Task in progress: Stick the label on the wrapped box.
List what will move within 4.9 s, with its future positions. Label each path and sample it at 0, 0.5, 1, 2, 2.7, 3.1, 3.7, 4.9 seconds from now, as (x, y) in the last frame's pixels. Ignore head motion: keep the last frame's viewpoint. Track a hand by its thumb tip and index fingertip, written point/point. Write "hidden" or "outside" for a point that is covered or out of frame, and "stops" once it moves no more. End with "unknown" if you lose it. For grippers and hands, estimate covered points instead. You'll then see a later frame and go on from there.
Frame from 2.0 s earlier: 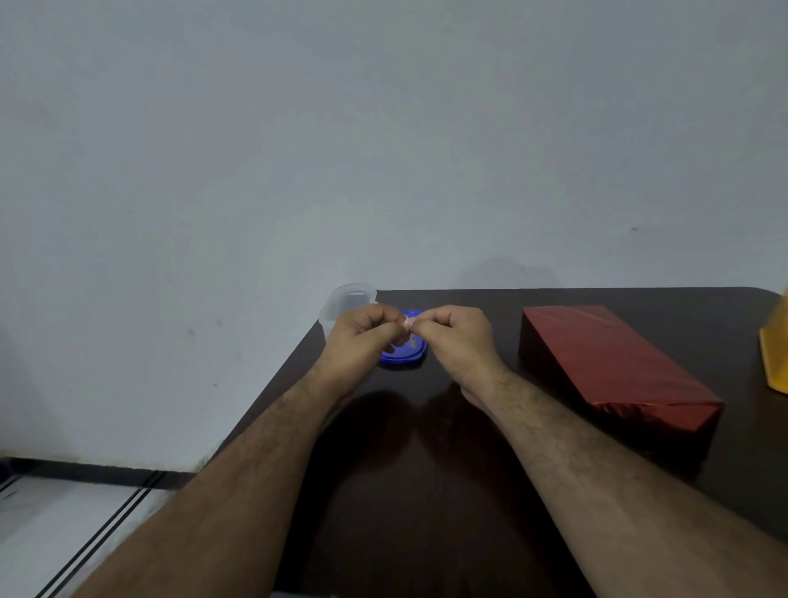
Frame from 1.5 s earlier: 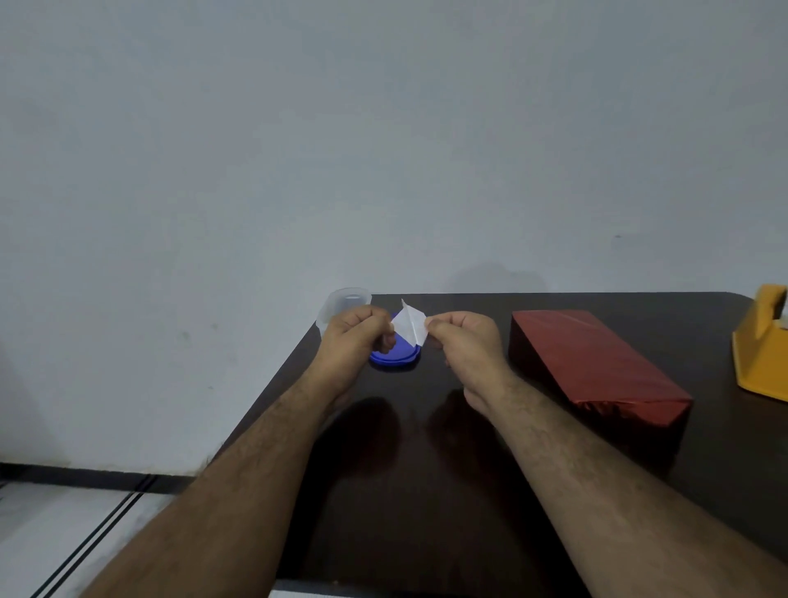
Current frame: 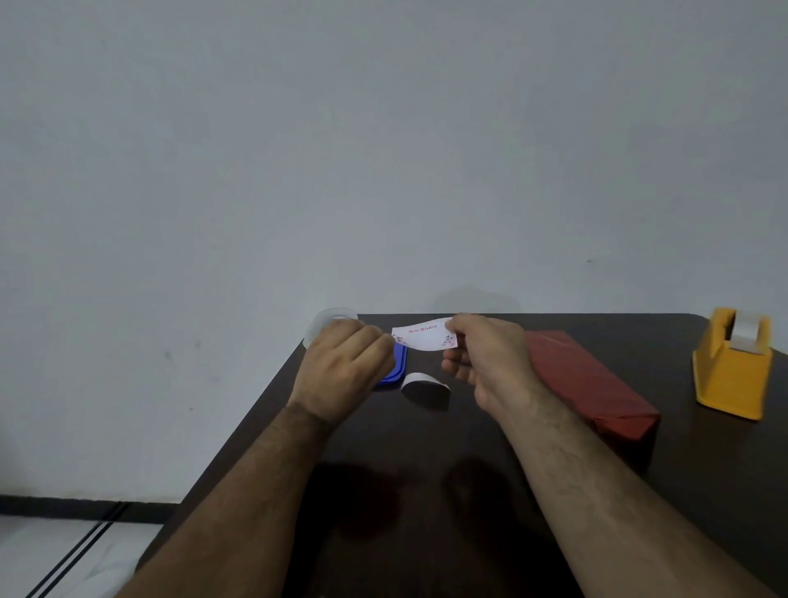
white printed gift label: (426, 334) (458, 303) (526, 296) (544, 336) (548, 344) (545, 345) (534, 344) (534, 344)
blue oval lid: (393, 366) (393, 366) (393, 366) (393, 366) (393, 366) (393, 366) (393, 366) (356, 288)
left hand: (378, 335)/(376, 348) (386, 320)/(387, 325) (491, 306)/(489, 316) (513, 336)/(513, 343) (516, 341)/(498, 341) (523, 346)/(519, 342) (458, 322)/(465, 319) (349, 355)/(313, 343)
right hand: (450, 325)/(444, 329) (486, 292)/(486, 294) (547, 291)/(550, 291) (560, 342)/(569, 335) (555, 348)/(578, 335) (565, 349)/(558, 343) (540, 322)/(523, 325) (356, 299)/(378, 307)

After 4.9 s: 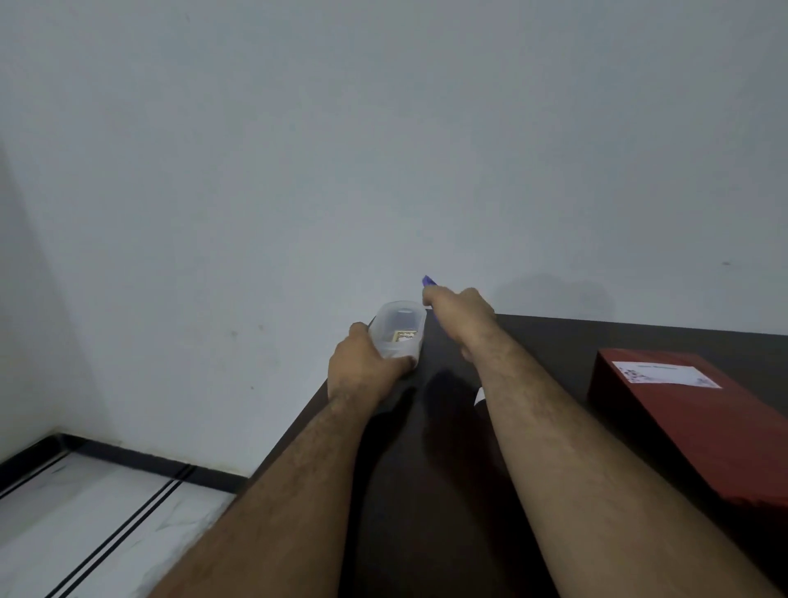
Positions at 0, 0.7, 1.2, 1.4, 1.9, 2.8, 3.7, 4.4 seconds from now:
blue oval lid: (428, 282) (414, 333) (418, 332) (418, 331) (410, 339) (413, 333) (413, 339) (420, 341)
clear plastic container: (398, 334) (413, 356) (427, 364) (425, 361) (419, 363) (417, 369) (411, 367) (415, 372)
left hand: (415, 359)/(376, 341) (434, 367)/(401, 342) (432, 369)/(402, 342) (404, 356)/(408, 359) (395, 328)/(403, 329) (396, 340)/(395, 348) (417, 314)/(418, 312) (417, 317)/(421, 306)
right hand: (428, 295)/(450, 306) (438, 335)/(440, 346) (443, 326)/(448, 333) (439, 335)/(445, 337) (438, 344)/(427, 347) (435, 323)/(435, 349) (437, 321)/(436, 319) (444, 320)/(449, 323)

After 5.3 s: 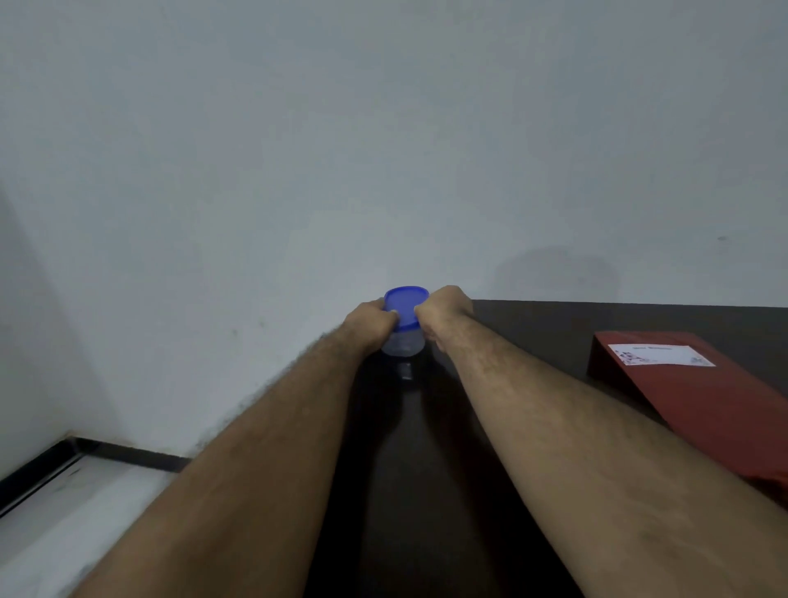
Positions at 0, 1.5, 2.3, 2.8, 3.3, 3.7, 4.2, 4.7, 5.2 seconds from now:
white printed gift label: (661, 355) (615, 301) (607, 296) stops
white label backing paper: (478, 382) (478, 382) (478, 382) (478, 382) (478, 382) (478, 382) (524, 321) (567, 262) (641, 168)
red foil-wrapped box: (696, 406) (630, 338) stops
left hand: (392, 318)/(394, 318) (630, 329)/(612, 350) outside outside outside outside (547, 393)/(517, 367) (584, 257)/(596, 255) (670, 110)/(680, 106)
right hand: (423, 308)/(425, 307) (658, 319)/(674, 328) outside outside outside outside (612, 397)/(606, 379) (600, 245)/(597, 229) (689, 105)/(668, 95)

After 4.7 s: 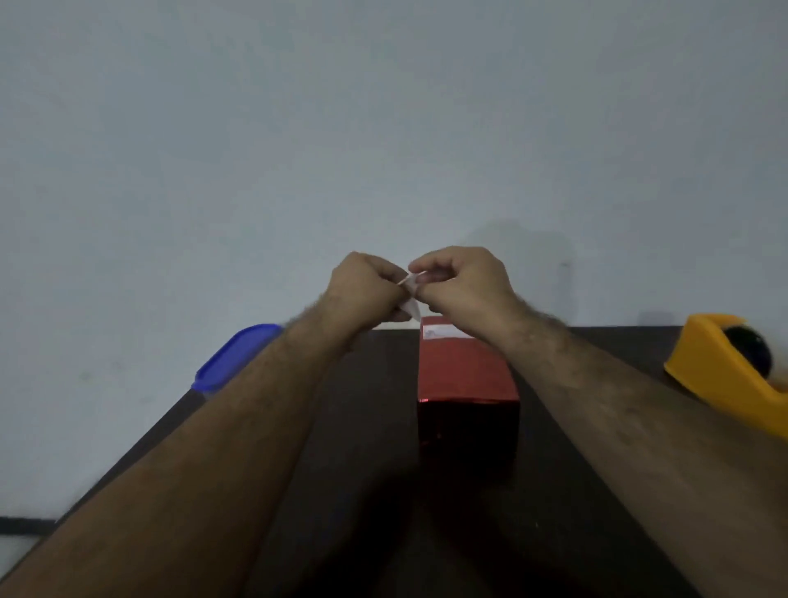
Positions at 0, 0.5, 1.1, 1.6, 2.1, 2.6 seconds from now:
white label backing paper: (410, 293) (469, 177) outside outside outside hidden
left hand: (404, 296)/(413, 295) (466, 145)/(477, 141) outside outside outside outside
right hand: (415, 285)/(413, 267) (480, 141)/(463, 129) outside outside outside outside

